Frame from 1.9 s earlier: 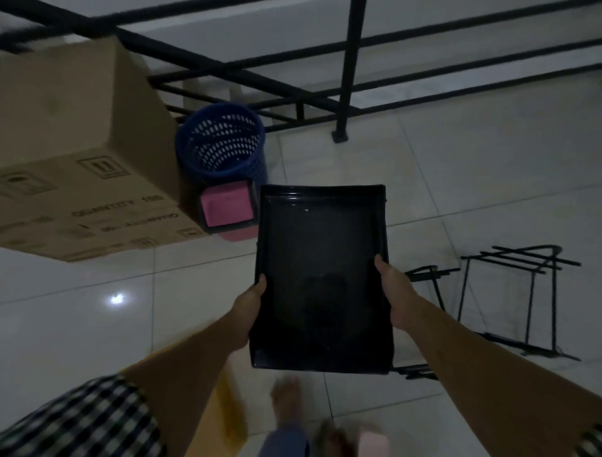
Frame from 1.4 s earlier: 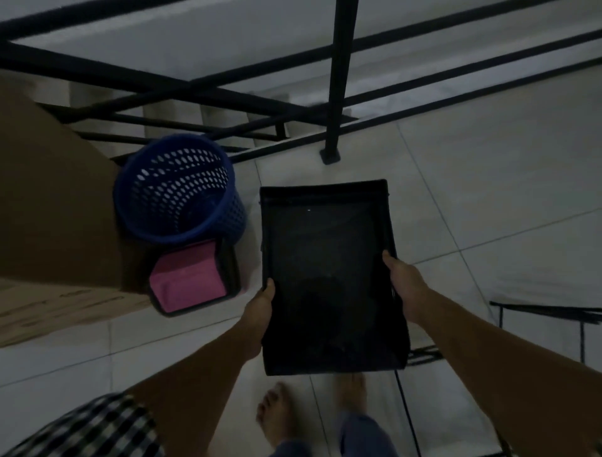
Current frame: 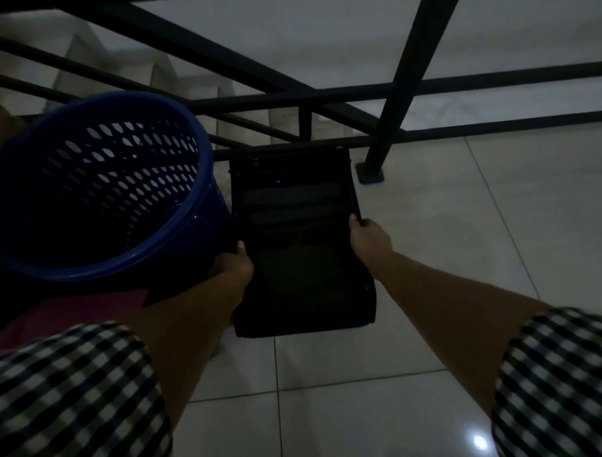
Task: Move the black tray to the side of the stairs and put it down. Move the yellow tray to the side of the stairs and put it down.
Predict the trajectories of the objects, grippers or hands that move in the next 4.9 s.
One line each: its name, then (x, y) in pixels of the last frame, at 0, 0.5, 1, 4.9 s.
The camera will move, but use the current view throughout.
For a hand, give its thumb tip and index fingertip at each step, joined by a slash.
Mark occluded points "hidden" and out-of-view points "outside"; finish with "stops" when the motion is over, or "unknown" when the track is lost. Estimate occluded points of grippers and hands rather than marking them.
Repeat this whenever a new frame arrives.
left hand: (238, 242)/(220, 260) (211, 380)/(161, 291) unknown
right hand: (354, 214)/(361, 224) (328, 274)/(395, 230) unknown

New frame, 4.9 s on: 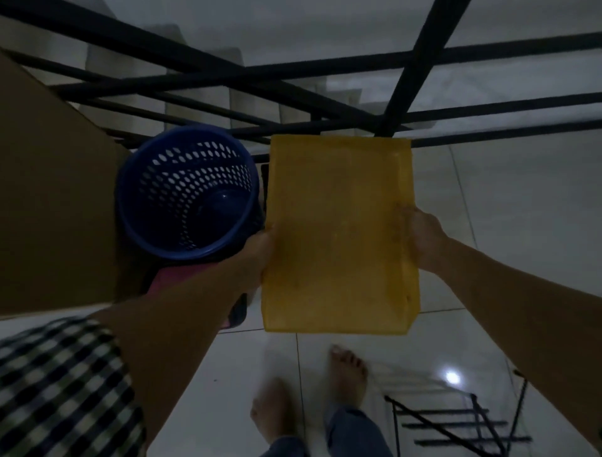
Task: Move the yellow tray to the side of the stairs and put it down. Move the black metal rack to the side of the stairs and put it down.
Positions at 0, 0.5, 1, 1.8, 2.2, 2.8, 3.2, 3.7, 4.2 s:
yellow plastic tray: hidden hidden (319, 218) (317, 219) (316, 216) (309, 214) (306, 203) stops

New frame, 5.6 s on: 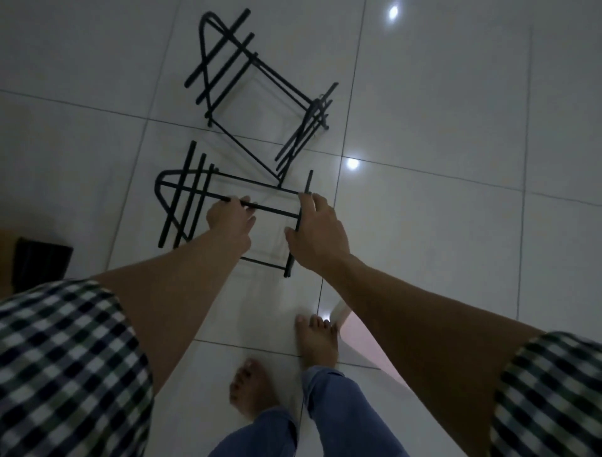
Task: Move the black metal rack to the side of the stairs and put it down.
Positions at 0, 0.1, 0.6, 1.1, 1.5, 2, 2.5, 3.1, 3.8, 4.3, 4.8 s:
black metal wire rack: (237, 212) (241, 214) (190, 229) outside outside outside outside outside outside stops
left hand: (235, 199)/(242, 200) (235, 199)/(241, 200) (104, 183)/(118, 183) outside outside outside outside outside outside outside (259, 28)/(236, 48)
right hand: (288, 227)/(303, 193) (278, 224)/(289, 193) (171, 206)/(198, 226) outside outside outside outside outside outside (1, 37)/(32, 12) (285, 74)/(300, 59)

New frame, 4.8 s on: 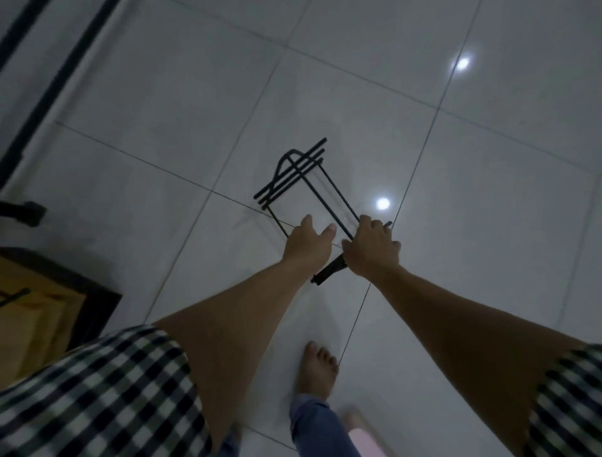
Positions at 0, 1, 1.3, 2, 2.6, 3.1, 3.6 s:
black metal wire rack: (318, 209) (267, 210) (140, 191) outside outside outside outside
left hand: (334, 220)/(308, 212) (246, 250)/(231, 236) (63, 341)/(80, 303) unknown
right hand: (346, 239)/(362, 223) (281, 230)/(284, 241) (56, 248)/(84, 264) unknown

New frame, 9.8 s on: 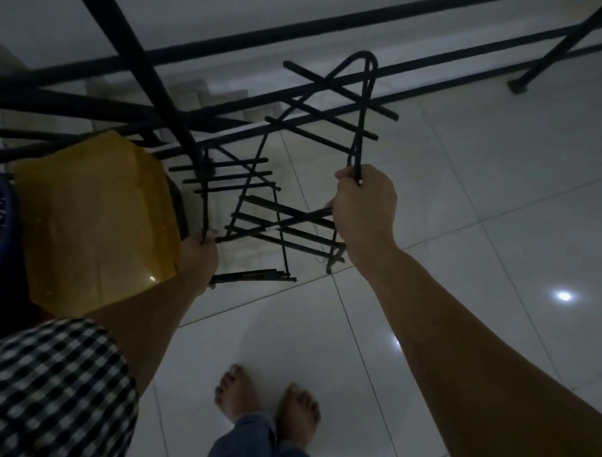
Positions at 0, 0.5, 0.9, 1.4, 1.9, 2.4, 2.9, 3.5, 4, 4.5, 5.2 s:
black metal wire rack: (233, 219) (220, 220) (228, 214) (237, 206) (222, 204) stops
black metal wire rack: (306, 170) (303, 161) (314, 159) (308, 177) (306, 167) (310, 180) (300, 190) (312, 177) (303, 184) (298, 187) (298, 187)
left hand: (210, 233)/(218, 230) (209, 222)/(206, 226) (229, 214)/(234, 213) (225, 206)/(224, 207) (216, 214)/(212, 212) (228, 227)/(209, 215) (222, 227)/(211, 214) (224, 230)/(208, 212) (229, 227)/(202, 206) (248, 261)/(231, 214) outside
right hand: (347, 179)/(334, 174) (323, 168)/(314, 171) (346, 170)/(336, 170) (342, 189)/(331, 190) (348, 176)/(336, 172) (331, 189)/(327, 189) (325, 202)/(318, 203) (326, 197)/(322, 195) (315, 210)/(321, 204) (310, 235)/(339, 205) outside

